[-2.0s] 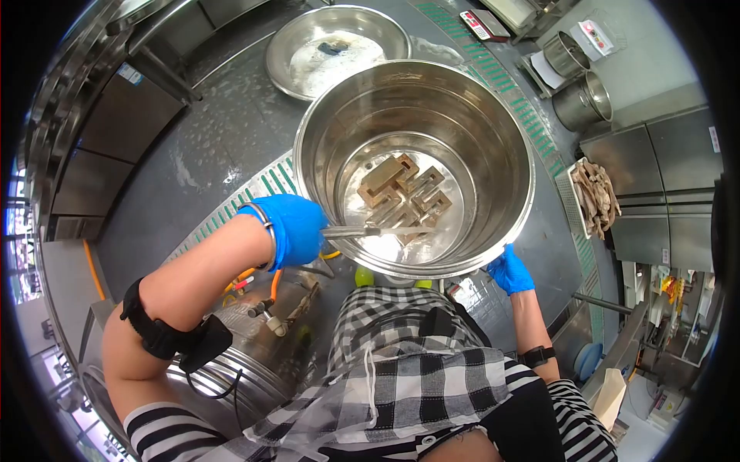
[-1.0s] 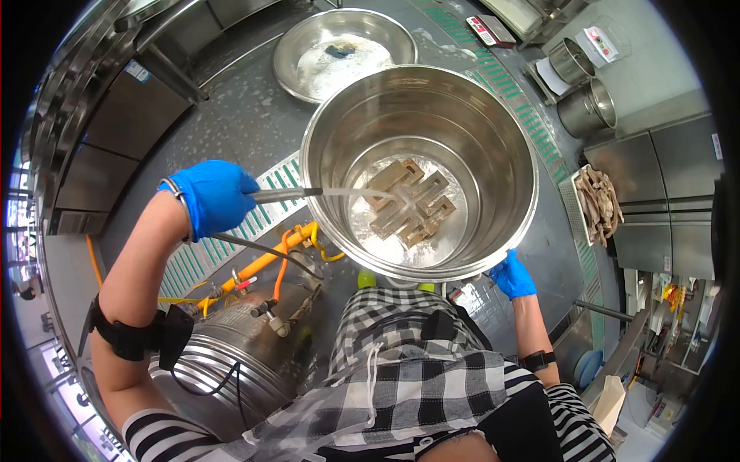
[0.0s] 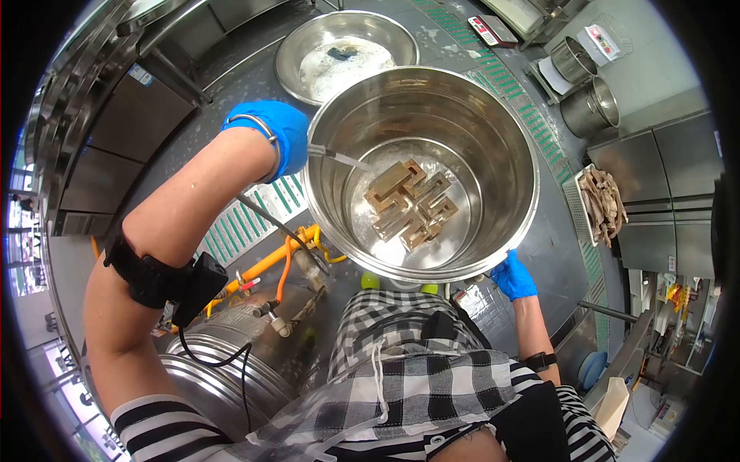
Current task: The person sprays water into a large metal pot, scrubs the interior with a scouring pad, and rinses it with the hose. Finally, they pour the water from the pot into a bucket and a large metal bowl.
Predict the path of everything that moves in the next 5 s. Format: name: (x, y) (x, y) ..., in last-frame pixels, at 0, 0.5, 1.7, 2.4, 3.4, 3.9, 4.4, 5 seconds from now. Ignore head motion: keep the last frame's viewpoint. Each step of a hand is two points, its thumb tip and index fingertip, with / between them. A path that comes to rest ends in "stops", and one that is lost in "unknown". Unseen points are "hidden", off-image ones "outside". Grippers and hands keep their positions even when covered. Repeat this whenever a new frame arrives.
hose with metal spray nozzle: (316, 150) (246, 151) (223, 182) stops
left hand: (283, 150)/(278, 151) (208, 162)/(206, 167) (203, 196)/(205, 197) (207, 196)/(208, 200) (207, 195)/(210, 194) (205, 195)/(208, 199) (206, 194)/(208, 193) (205, 195)/(207, 193)

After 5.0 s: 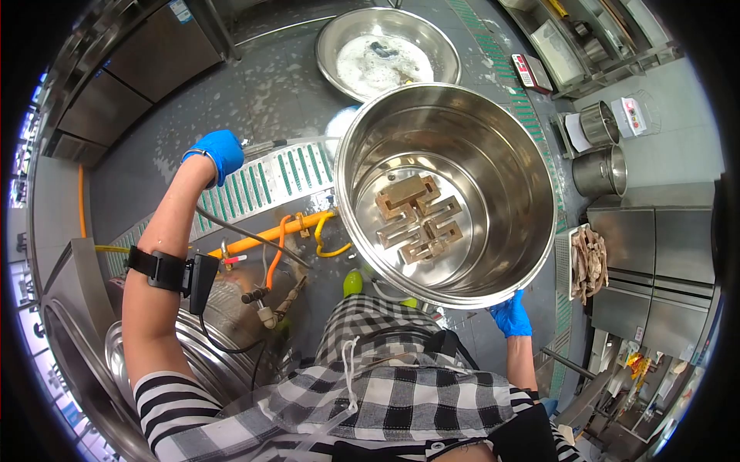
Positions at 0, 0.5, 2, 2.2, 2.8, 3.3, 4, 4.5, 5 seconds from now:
hose with metal spray nozzle: (258, 147) (255, 146) (252, 143) (252, 143) (253, 143) (250, 143) (249, 143) (247, 142) (227, 135)
left hand: (233, 155)/(234, 155) (230, 154)/(230, 159) (226, 153)/(228, 156) (225, 154)/(226, 156) (225, 152)/(226, 155) (226, 152)/(226, 152) (224, 153)/(226, 152) (222, 151)/(223, 153) (205, 145)/(205, 150)

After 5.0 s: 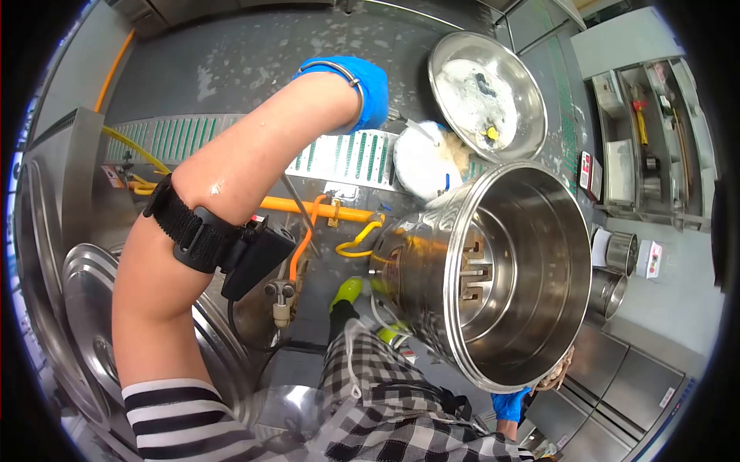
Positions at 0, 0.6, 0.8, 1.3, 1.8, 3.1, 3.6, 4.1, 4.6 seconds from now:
hose with metal spray nozzle: (395, 117) (390, 117) (387, 113) (412, 115) (522, 176) (571, 319) (571, 309) (569, 305) (585, 323)
left hand: (358, 107)/(347, 111) (352, 112)/(343, 114) (355, 110)/(350, 110) (381, 113)/(369, 109) (531, 196)/(496, 183) (568, 327)/(558, 317) (566, 315)/(558, 304) (565, 310)/(557, 298) (577, 329)/(571, 319)
right hand: (532, 384)/(515, 368) (534, 384)/(516, 367) (534, 383)/(517, 366) (523, 380)/(512, 366) (512, 378)/(509, 373) (516, 375)/(511, 376) stops

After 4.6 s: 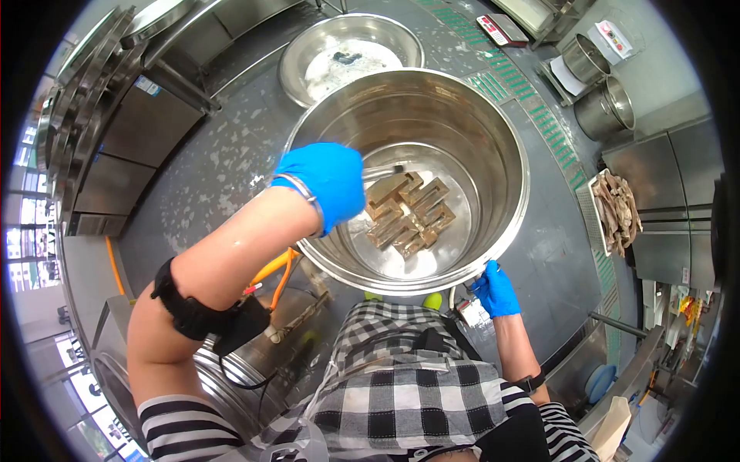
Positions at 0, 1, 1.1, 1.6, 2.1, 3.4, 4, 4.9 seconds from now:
hose with metal spray nozzle: (377, 172) (266, 170) (259, 149) (184, 143) (220, 182) (224, 260) (214, 188) hidden
left hand: (347, 189)/(341, 188) (235, 184)/(234, 179) (226, 162)/(226, 155) (163, 157)/(166, 165) (201, 191)/(202, 193) (202, 198)/(205, 199) (200, 196)/(203, 199) unknown
right hand: (489, 261)/(483, 264) (489, 263)/(486, 266) (489, 262)/(485, 264) (492, 262)/(484, 264) (504, 260)/(488, 255) (514, 262)/(492, 258) (515, 261)/(492, 257) (507, 260)/(486, 256)

